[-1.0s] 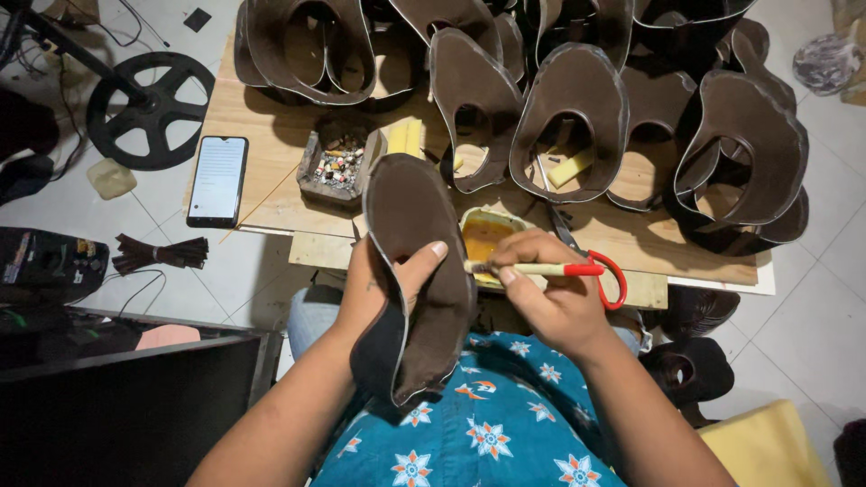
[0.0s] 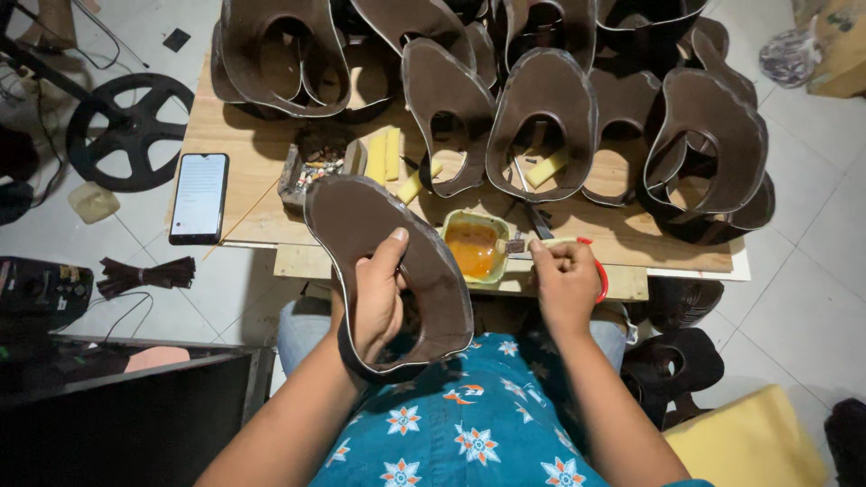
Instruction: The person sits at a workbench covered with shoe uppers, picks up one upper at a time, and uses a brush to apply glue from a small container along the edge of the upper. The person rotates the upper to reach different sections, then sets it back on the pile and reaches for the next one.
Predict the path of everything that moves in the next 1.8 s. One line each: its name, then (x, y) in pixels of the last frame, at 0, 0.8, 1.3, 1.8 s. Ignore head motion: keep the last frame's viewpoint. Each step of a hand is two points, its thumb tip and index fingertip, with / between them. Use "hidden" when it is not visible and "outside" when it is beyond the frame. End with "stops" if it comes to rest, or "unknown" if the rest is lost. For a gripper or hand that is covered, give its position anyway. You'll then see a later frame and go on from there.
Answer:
brown leather shoe upper: (390, 275) (409, 257) (358, 190) (355, 154)
glue brush with red handle end: (544, 245) (522, 253) stops
left hand: (401, 236)/(411, 232) (411, 219)/(389, 209) (277, 186)/(316, 165) (251, 159)/(239, 146)
right hand: (537, 246)/(548, 255) (460, 356)/(470, 275) (392, 288)/(425, 202) (376, 256)/(430, 190)

